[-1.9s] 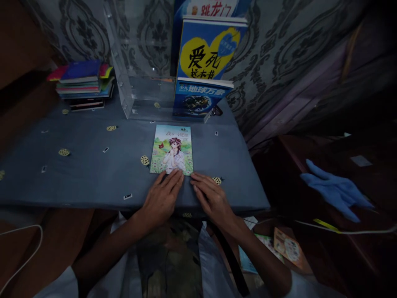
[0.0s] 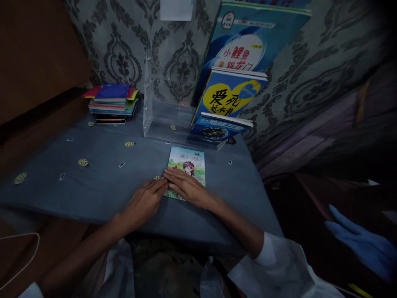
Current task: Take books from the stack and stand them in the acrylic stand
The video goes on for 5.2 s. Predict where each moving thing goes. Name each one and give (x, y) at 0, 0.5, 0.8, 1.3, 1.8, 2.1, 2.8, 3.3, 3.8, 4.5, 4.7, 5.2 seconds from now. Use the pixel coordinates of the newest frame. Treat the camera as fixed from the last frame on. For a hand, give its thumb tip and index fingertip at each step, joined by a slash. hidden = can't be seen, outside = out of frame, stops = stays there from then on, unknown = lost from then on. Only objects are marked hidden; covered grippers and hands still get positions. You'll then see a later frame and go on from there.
left hand: (158, 192)/(171, 185) (161, 179)/(175, 172) (164, 170)/(175, 166) (169, 156)/(175, 155) (170, 156)/(177, 150) (171, 155)/(176, 149) (194, 156)/(200, 153) (202, 169)/(207, 165) (198, 202)/(206, 198) (180, 171)/(179, 158) (181, 170)/(180, 156) (190, 179)/(191, 164)
right hand: (169, 186)/(160, 176) (171, 170)/(163, 163) (172, 161)/(165, 155) (179, 156)/(174, 150) (195, 159)/(192, 151) (197, 163)/(194, 154) (200, 171)/(195, 160) (214, 159)/(210, 152) (205, 165)/(201, 156) (196, 179)/(194, 166) (196, 179)/(194, 166) (199, 177)/(196, 165)

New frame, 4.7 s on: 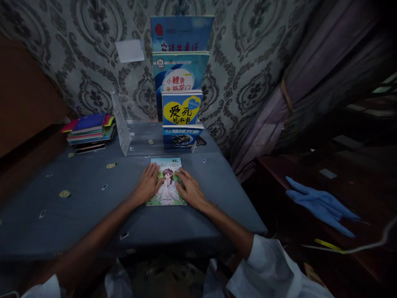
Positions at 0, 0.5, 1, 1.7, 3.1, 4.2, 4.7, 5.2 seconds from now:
left hand: (163, 178)/(160, 166) (172, 185)/(170, 171) unknown
right hand: (176, 183)/(172, 172) (178, 181)/(173, 171) (179, 174)/(179, 165) (176, 177)/(177, 167) (180, 186)/(172, 181) (176, 183)/(171, 175) (178, 182)/(172, 175) (184, 172)/(178, 169)

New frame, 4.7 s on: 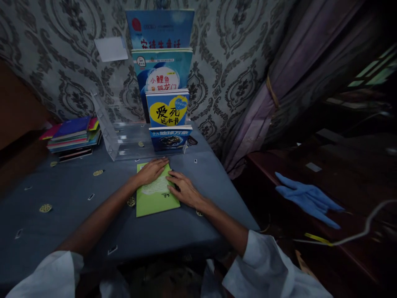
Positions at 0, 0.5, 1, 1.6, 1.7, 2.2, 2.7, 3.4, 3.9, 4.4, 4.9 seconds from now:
left hand: (165, 168)/(171, 162) (166, 176)/(173, 170) (168, 198)/(179, 192) (167, 210)/(178, 202) (161, 200)/(171, 193) (136, 183)/(143, 174) (127, 226)/(141, 212) (172, 222)/(180, 211) (161, 195)/(167, 182) (145, 177)/(147, 166) (143, 238)/(149, 205)
right hand: (169, 185)/(163, 178) (175, 174)/(169, 172) (174, 176)/(167, 175) (173, 182)/(166, 180) (172, 182)/(166, 180) (170, 184)/(165, 182) (170, 184)/(164, 182) (170, 185)/(164, 183) (165, 177)/(157, 172) (166, 175)/(160, 169) (176, 234)/(167, 208)

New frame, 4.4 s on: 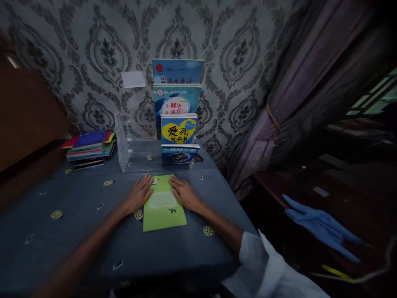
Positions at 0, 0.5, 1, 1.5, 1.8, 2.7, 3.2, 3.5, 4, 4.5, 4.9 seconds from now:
green book with girl illustration: (164, 201) (163, 208) (167, 249) (181, 182) (182, 146) (170, 153) (178, 152) stops
left hand: (152, 190)/(154, 180) (148, 255)/(156, 219) (136, 273)/(157, 262) (156, 183)/(163, 172) (164, 147)/(165, 145) (159, 148)/(157, 146) (166, 150)/(163, 151) stops
right hand: (173, 190)/(167, 183) (182, 254)/(174, 224) (198, 285)/(183, 270) unknown

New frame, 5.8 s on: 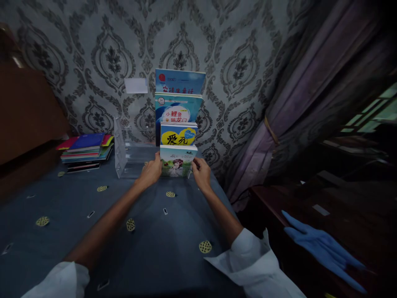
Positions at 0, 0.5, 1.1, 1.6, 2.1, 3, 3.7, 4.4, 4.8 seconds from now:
blue book with white circle design: (88, 142) (88, 142) (88, 140) (83, 146) (86, 166) (92, 206) (150, 216) (160, 211) (160, 211)
left hand: (161, 162)/(160, 155) (107, 160)/(111, 155) (102, 148)/(97, 142) (88, 155)/(93, 153) unknown
right hand: (193, 162)/(189, 158) (190, 183)/(190, 175) (186, 192)/(184, 190) (184, 191)/(182, 192) (184, 193)/(181, 192) (182, 194)/(177, 193) (179, 198)/(171, 196) (167, 200)/(164, 191) (165, 202)/(158, 193)

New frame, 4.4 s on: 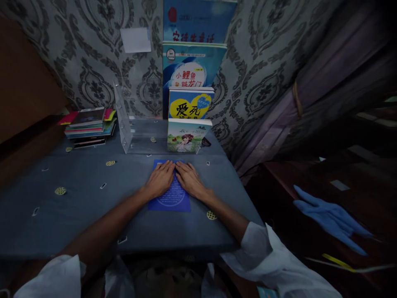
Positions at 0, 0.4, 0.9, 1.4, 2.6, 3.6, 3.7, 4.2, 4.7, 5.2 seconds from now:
left hand: (173, 174)/(175, 165) (169, 171)/(165, 161) (168, 173)/(167, 161) (174, 177)/(177, 163) (152, 212)/(164, 188) (162, 199)/(171, 178) (165, 191)/(172, 172) (182, 179)/(185, 162) (184, 179)/(187, 165) (185, 179)/(191, 173)
right hand: (177, 174)/(172, 166) (174, 177)/(167, 168) (176, 174)/(176, 163) (177, 174)/(176, 162) (176, 174)/(176, 163) (176, 174)/(175, 163) (176, 174)/(175, 163) (185, 159)/(181, 153) (189, 155)/(183, 151) (187, 159)/(180, 154)

